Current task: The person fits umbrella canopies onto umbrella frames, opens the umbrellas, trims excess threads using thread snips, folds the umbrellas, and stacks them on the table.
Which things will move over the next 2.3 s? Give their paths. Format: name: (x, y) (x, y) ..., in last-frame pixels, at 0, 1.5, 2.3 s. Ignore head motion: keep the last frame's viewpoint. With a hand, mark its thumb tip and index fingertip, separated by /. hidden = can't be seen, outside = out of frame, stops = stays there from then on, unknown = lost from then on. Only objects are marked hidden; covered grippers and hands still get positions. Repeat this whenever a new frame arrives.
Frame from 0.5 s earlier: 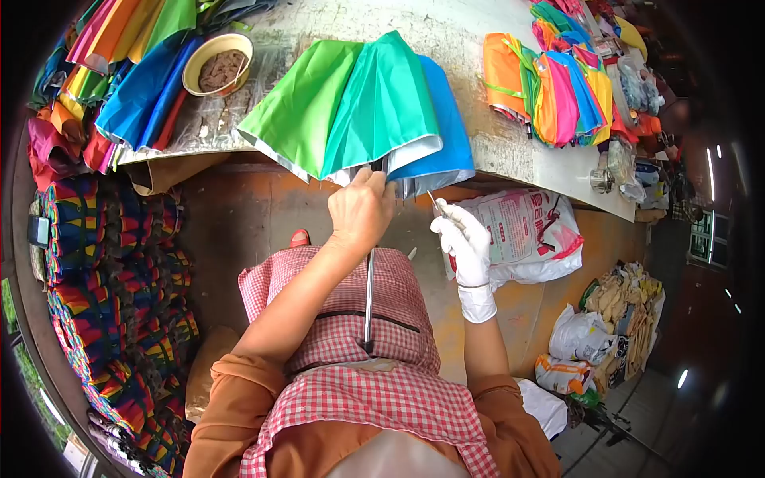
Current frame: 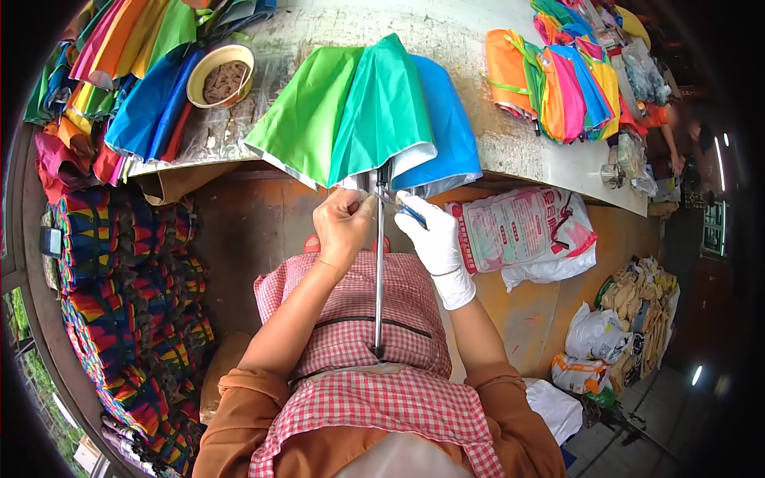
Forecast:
rainbow folding umbrella: (368, 122) outside outside
thread snips: (409, 213) (472, 103) outside
left hand: (369, 202)/(363, 204) outside (298, 19)/outside
right hand: (401, 220)/(405, 197) (465, 109)/(483, 96) outside

